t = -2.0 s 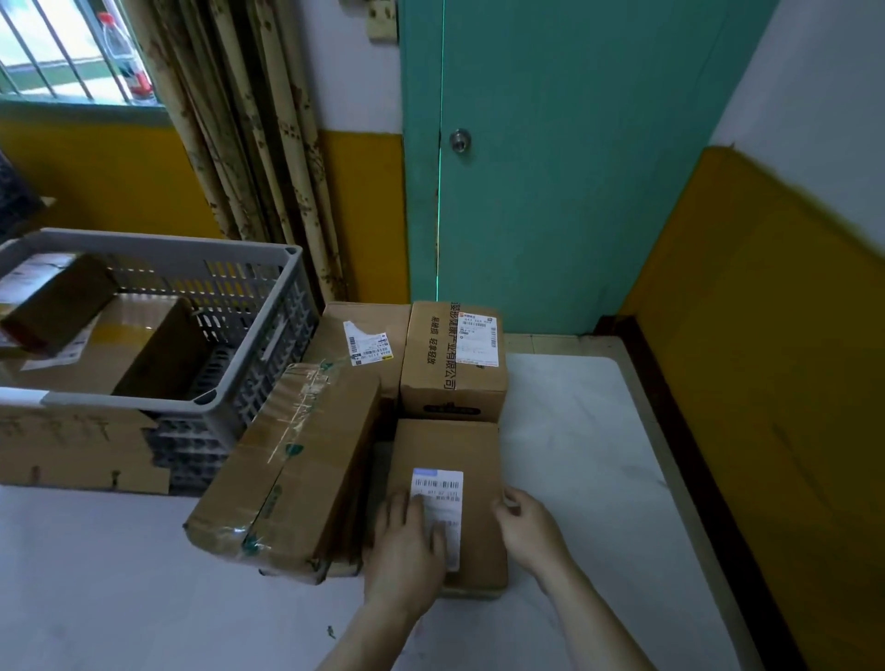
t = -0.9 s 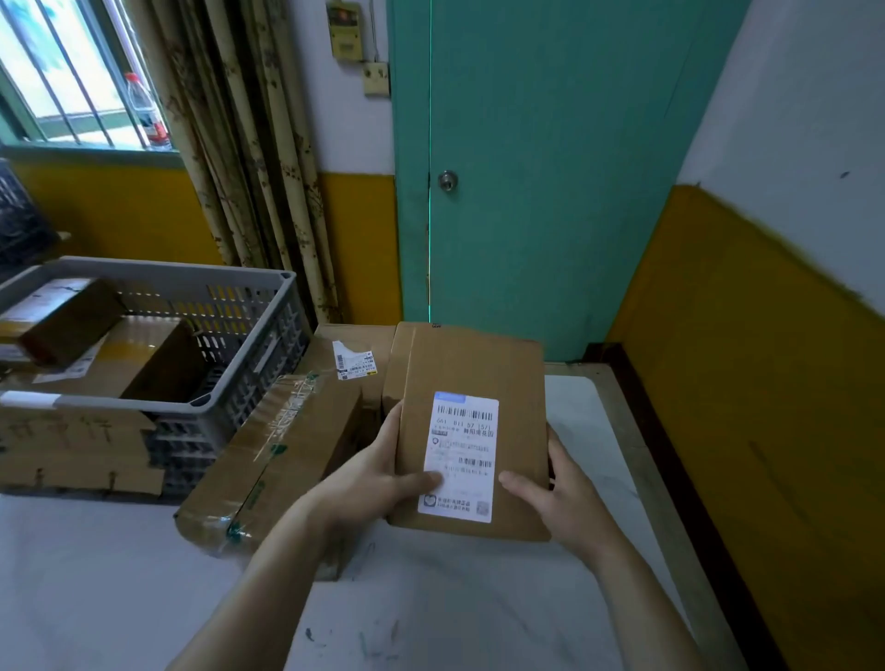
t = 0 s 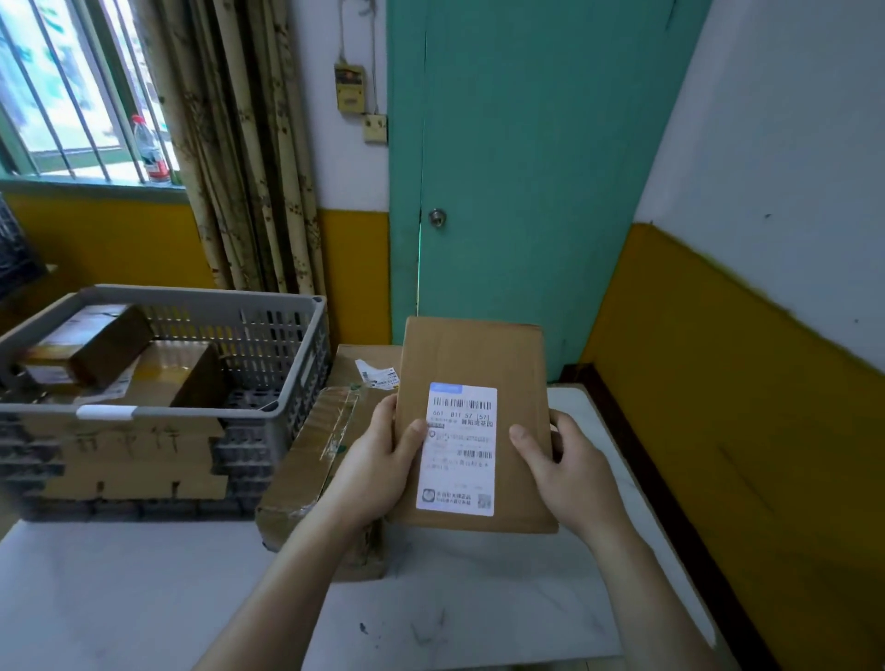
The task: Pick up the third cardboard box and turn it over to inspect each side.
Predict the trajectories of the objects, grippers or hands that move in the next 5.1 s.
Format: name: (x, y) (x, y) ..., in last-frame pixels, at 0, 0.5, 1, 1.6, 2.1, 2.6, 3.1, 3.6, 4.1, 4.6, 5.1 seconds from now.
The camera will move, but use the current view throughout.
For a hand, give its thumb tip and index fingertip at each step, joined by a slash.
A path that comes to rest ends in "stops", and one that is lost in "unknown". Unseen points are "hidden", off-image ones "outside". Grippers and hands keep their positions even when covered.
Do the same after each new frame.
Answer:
cardboard box with white shipping label and 0104 sticker: (473, 423) (479, 427) (498, 428) (512, 442) (515, 406) (524, 397) (541, 406) (532, 398) (525, 379) (525, 372) (524, 381)
left hand: (421, 415)/(408, 388) (426, 402)/(411, 379) (452, 392)/(446, 395) (468, 379)/(438, 383) (465, 356)/(443, 377) (475, 359)/(470, 376) (497, 370)/(469, 375) (489, 340)/(469, 357) (480, 374)/(455, 341) (472, 347)/(448, 364) (481, 341)/(472, 320)
right hand: (515, 426)/(524, 412) (525, 412)/(524, 413) (547, 396)/(544, 415) (566, 387)/(567, 405) (580, 374)/(578, 402) (578, 382)/(569, 407) (590, 380)/(590, 407) (620, 358)/(594, 392) (580, 380)/(571, 380) (574, 373)/(586, 393) (576, 361)/(568, 381)

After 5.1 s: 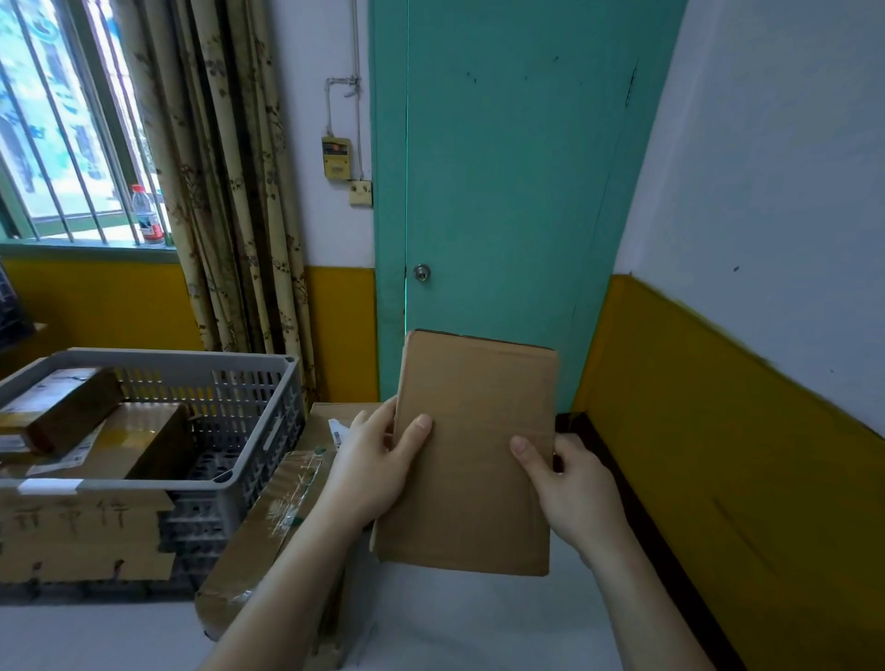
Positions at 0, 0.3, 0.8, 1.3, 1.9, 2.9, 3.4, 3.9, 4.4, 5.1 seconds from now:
cardboard box with white shipping label and 0104 sticker: (470, 451) (463, 458) (467, 455) (465, 448) (462, 439) (471, 445) (469, 427) (470, 418) (461, 408) (475, 407)
left hand: (425, 410)/(419, 387) (419, 410)/(414, 407) (425, 418)/(417, 381) (425, 409)/(404, 412) (416, 408)/(413, 404) (434, 415)/(407, 419) (426, 422)/(419, 404) (419, 407)/(405, 418) (403, 401)/(394, 389) (454, 397)/(429, 379)
right hand: (519, 430)/(518, 449) (513, 430)/(525, 478) (518, 412)/(517, 412) (515, 420)/(516, 445) (516, 420)/(506, 428) (531, 386)/(528, 430) (515, 413)/(527, 423) (516, 416)/(533, 441) (548, 401)/(521, 405) (523, 408)/(534, 383)

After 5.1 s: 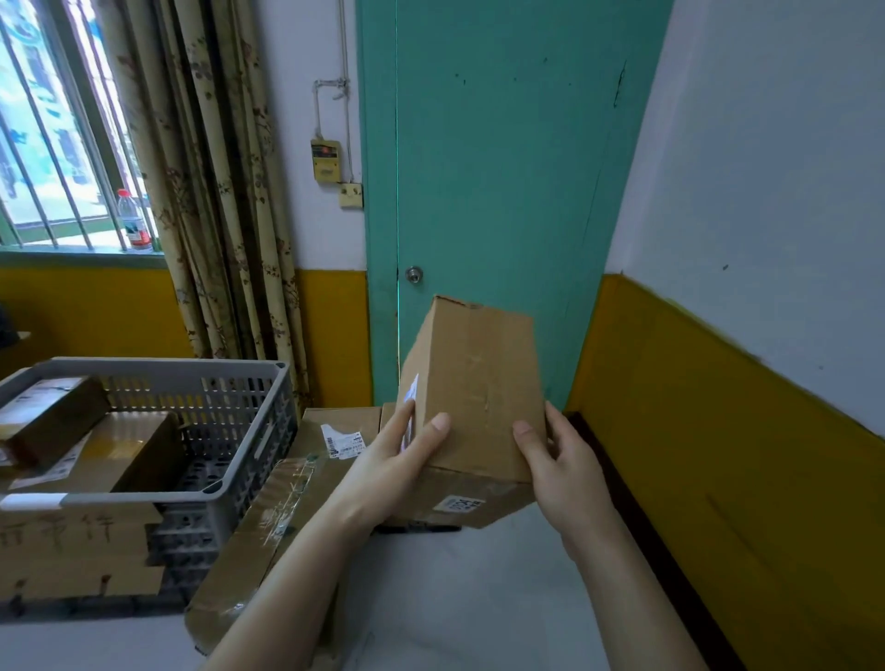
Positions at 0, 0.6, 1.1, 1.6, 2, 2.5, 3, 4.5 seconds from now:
cardboard box with white shipping label and 0104 sticker: (467, 412) (472, 404) (467, 421) (462, 450) (458, 473) (458, 484) (453, 473) (472, 471)
left hand: (446, 403)/(421, 384) (443, 417)/(416, 386) (435, 400)/(422, 397) (439, 401)/(408, 418) (433, 400)/(427, 417) (439, 406)/(419, 421) (437, 412)/(412, 403) (405, 395)/(398, 407)
right hand: (516, 413)/(527, 387) (494, 436)/(508, 394) (505, 413)/(514, 424) (497, 416)/(490, 428) (501, 408)/(514, 452) (507, 409)/(504, 447) (534, 404)/(493, 426) (515, 423)/(537, 414)

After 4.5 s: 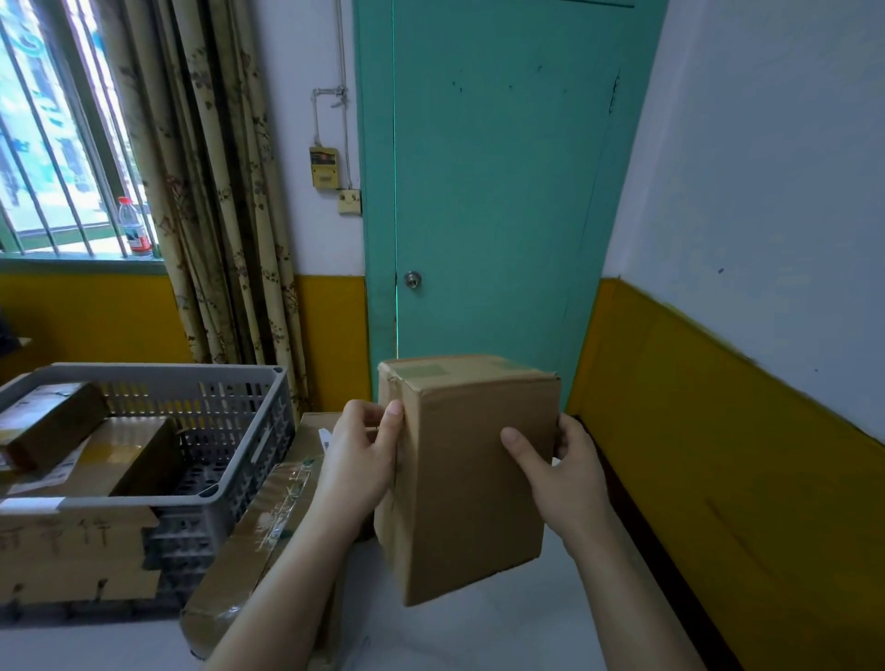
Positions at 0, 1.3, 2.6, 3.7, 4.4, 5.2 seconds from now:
cardboard box with white shipping label and 0104 sticker: (463, 473) (438, 476) (454, 485) (466, 428) (428, 433) (421, 425)
left hand: (397, 398)/(391, 410) (373, 403)/(385, 412) (428, 417)/(432, 408) (430, 433)/(421, 399) (383, 407)/(394, 391) (380, 411)/(355, 378)
right hand: (505, 425)/(527, 416) (527, 413)/(506, 407) (507, 420)/(506, 442) (496, 411)/(498, 391) (446, 472)/(473, 397) (418, 481)/(463, 387)

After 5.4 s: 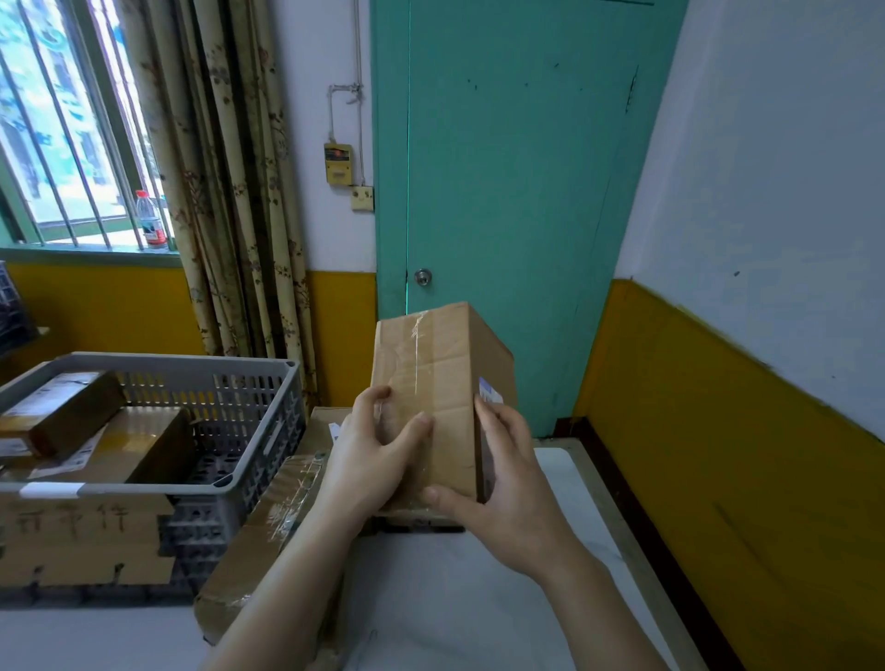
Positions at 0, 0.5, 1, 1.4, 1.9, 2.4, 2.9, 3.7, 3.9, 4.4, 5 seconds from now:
cardboard box with white shipping label and 0104 sticker: (440, 412) (456, 410) (487, 407) (465, 413) (398, 418) (503, 421) (571, 431) (561, 467) stops
left hand: (428, 410)/(392, 379) (479, 443)/(403, 382) (452, 410)/(414, 378) (405, 412)/(409, 390) (329, 417)/(347, 405) (447, 411)/(456, 404) (540, 436)/(530, 423) (543, 480)/(522, 454) (542, 481)/(522, 455) (528, 457)/(509, 440) (418, 427)/(424, 421)
right hand: (424, 486)/(471, 390) (482, 450)/(477, 392) (548, 419)/(562, 399) (519, 425)/(516, 410) (446, 423)/(462, 404) (553, 430)/(557, 416) (614, 429)/(614, 419) (593, 471)/(594, 463) (588, 473)/(592, 462) (590, 456)/(608, 448) (489, 447)/(497, 434)

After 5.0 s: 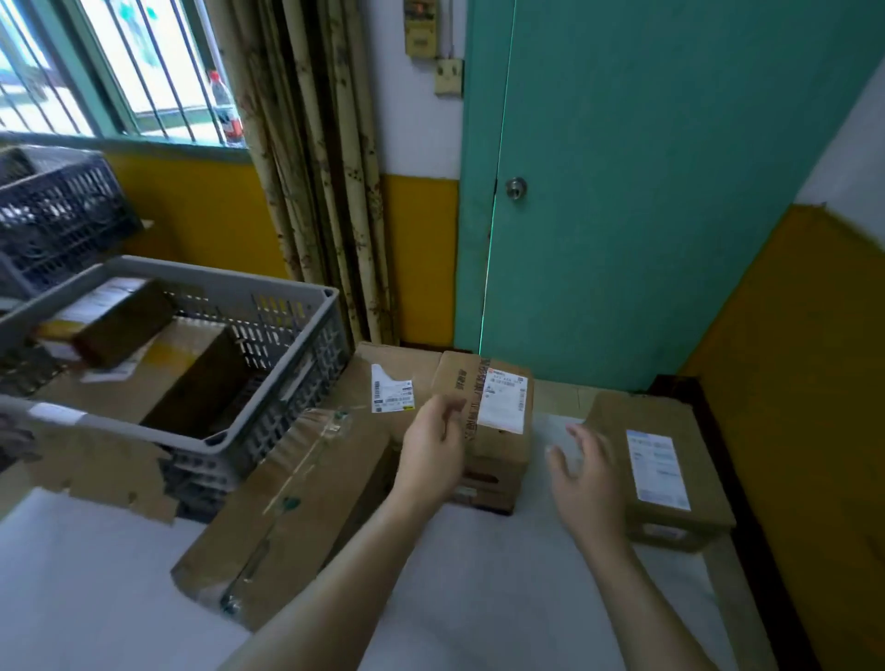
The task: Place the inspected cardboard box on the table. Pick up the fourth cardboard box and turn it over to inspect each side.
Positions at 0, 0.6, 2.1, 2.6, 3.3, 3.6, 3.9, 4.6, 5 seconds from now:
long worn cardboard box with green-printed tape: (288, 512) (325, 504) (482, 530) (541, 568) (495, 523) (496, 516) (491, 524) (503, 521) (536, 513)
left hand: (452, 409)/(464, 400) (278, 484)/(288, 464) (428, 595)/(406, 469) (537, 660)/(454, 493) (454, 596)/(394, 446) (438, 535)/(409, 446) (429, 534)/(427, 480) (470, 533)/(468, 493) (436, 481)/(476, 466)
right hand: (550, 447)/(565, 427) (316, 512)/(371, 498) (557, 590)/(547, 575) (629, 658)/(675, 669) (543, 575)/(577, 552) (489, 596)/(595, 496) (506, 589)/(611, 501) (517, 568)/(534, 501) (566, 569)/(555, 503)

